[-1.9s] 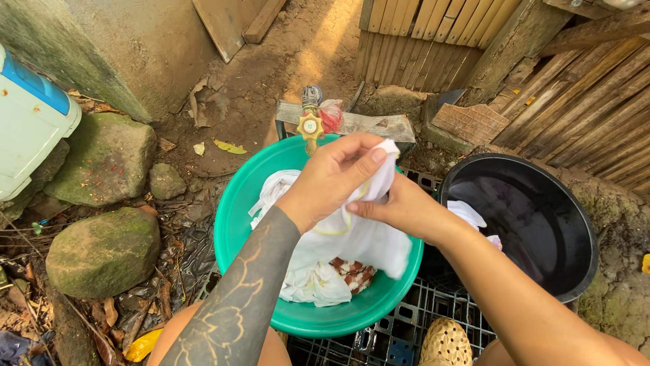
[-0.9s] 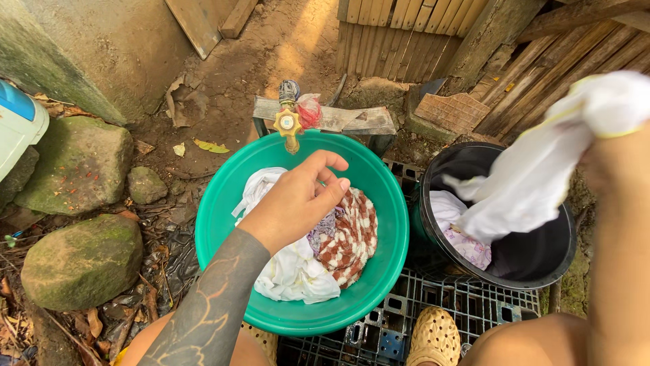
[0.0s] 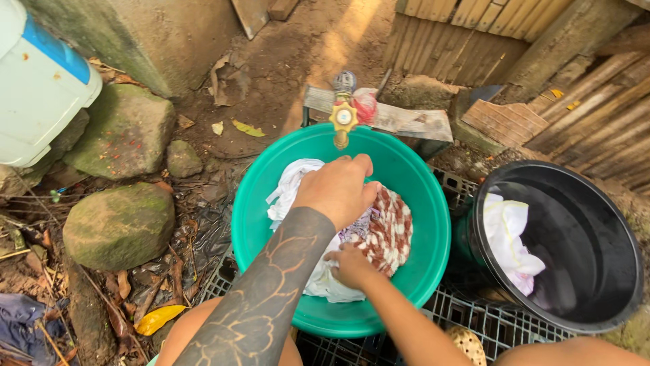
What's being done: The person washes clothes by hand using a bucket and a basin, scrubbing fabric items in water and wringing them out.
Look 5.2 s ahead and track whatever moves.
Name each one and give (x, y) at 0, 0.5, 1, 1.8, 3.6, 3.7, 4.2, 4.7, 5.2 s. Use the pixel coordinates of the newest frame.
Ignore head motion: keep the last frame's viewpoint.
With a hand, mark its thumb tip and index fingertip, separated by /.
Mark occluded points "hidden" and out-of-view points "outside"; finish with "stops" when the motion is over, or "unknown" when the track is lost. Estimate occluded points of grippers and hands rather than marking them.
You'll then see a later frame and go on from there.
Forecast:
white cloth with yellow trim: (327, 279) (328, 261) (404, 195) (351, 178) (621, 145) (610, 172) (590, 218) stops
left hand: (377, 187)/(365, 175) (354, 201)/(343, 188) (328, 183)/(336, 175) (299, 80)/(327, 74) (376, 134)/(381, 124) (393, 159)/(393, 144) (385, 189)/(378, 173) (365, 197)/(355, 180) (366, 203)/(356, 176)
right hand: (336, 274)/(328, 261) (362, 185)/(349, 186) (546, 124)/(519, 102) (422, 189)/(413, 185) outside unknown

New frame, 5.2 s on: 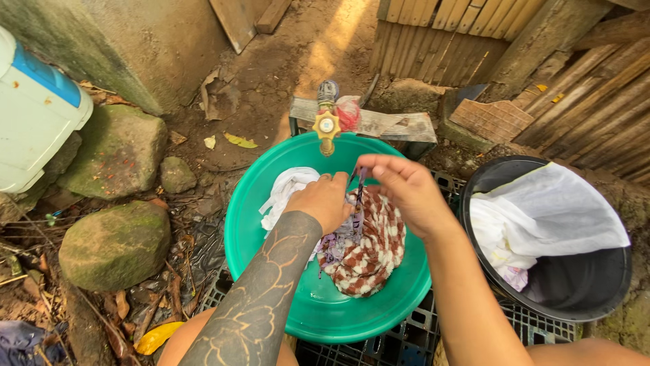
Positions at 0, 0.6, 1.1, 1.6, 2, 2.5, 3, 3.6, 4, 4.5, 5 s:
white cloth with yellow trim: (554, 213) (554, 213) (554, 213) (563, 201) (520, 205) (497, 216) stops
purple patterned garment: (343, 226) (482, 219) (428, 214) (417, 205) (416, 217) (479, 261) (444, 263) (470, 212) (616, 157) (557, 221) (504, 260)
left hand: (351, 210)/(341, 184) (398, 201)/(391, 198) (367, 146)/(386, 180) (380, 140)/(378, 179) (405, 156)/(385, 182) (451, 208)/(442, 205) (457, 213)/(432, 211) (391, 174)/(382, 164) (427, 182)/(424, 170) (413, 182)/(409, 178) (381, 174)/(375, 171)
right hand: (377, 172)/(364, 163) (570, 183)/(532, 172) (543, 189)/(559, 175) (580, 213)/(583, 208) (568, 181)/(567, 178) (457, 223)/(452, 173) (452, 214)/(440, 212) (527, 193)/(517, 173) outside (628, 177)/(619, 166) (462, 212)/(462, 197)

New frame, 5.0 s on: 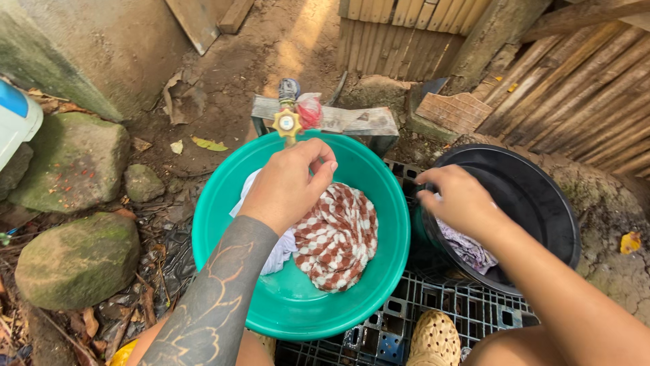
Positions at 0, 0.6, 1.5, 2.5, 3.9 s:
white shirt: (247, 193) (247, 193) (261, 187) (363, 203) (357, 202)
left hand: (332, 167)/(327, 165) (289, 188)/(280, 181) (279, 201)/(275, 188) (346, 147)/(348, 169) (309, 118)/(300, 141)
right hand: (421, 197)/(421, 183) (269, 246)/(267, 227) (308, 171)/(303, 170) (456, 124)/(449, 116) (392, 187)/(392, 171)

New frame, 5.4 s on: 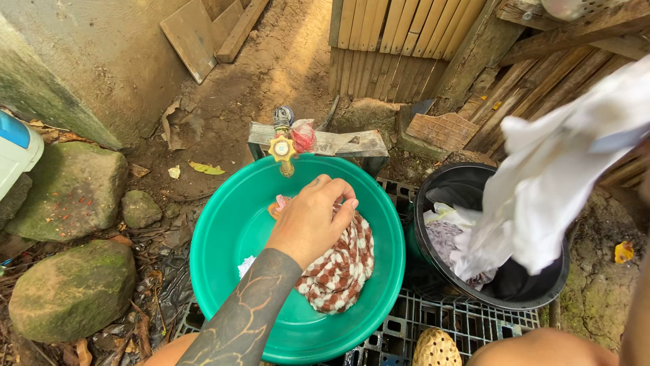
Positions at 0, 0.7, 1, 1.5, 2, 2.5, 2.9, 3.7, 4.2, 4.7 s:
pale lavender dotted garment: (247, 267) hidden hidden hidden hidden (318, 212) (324, 220) (334, 201) (363, 205) (357, 218)
left hand: (354, 203)/(346, 204) (318, 201)/(309, 200) (297, 207)/(290, 203) (284, 208)/(279, 204) (285, 225)/(282, 214) (317, 209)/(307, 198) (344, 178)/(350, 160) (297, 172)/(285, 174) (294, 192)/(283, 174) (346, 192)/(349, 168)

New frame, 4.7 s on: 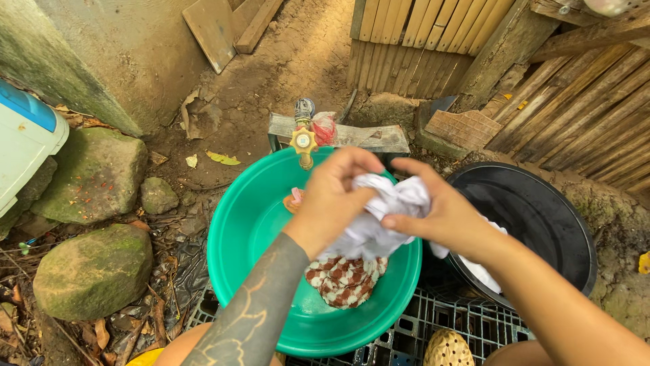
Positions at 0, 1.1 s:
pale lavender dotted garment: (378, 216) (477, 248)
left hand: (371, 189)/(375, 165) (363, 201)/(358, 200)
right hand: (396, 214)/(402, 172) (496, 207)/(501, 193)

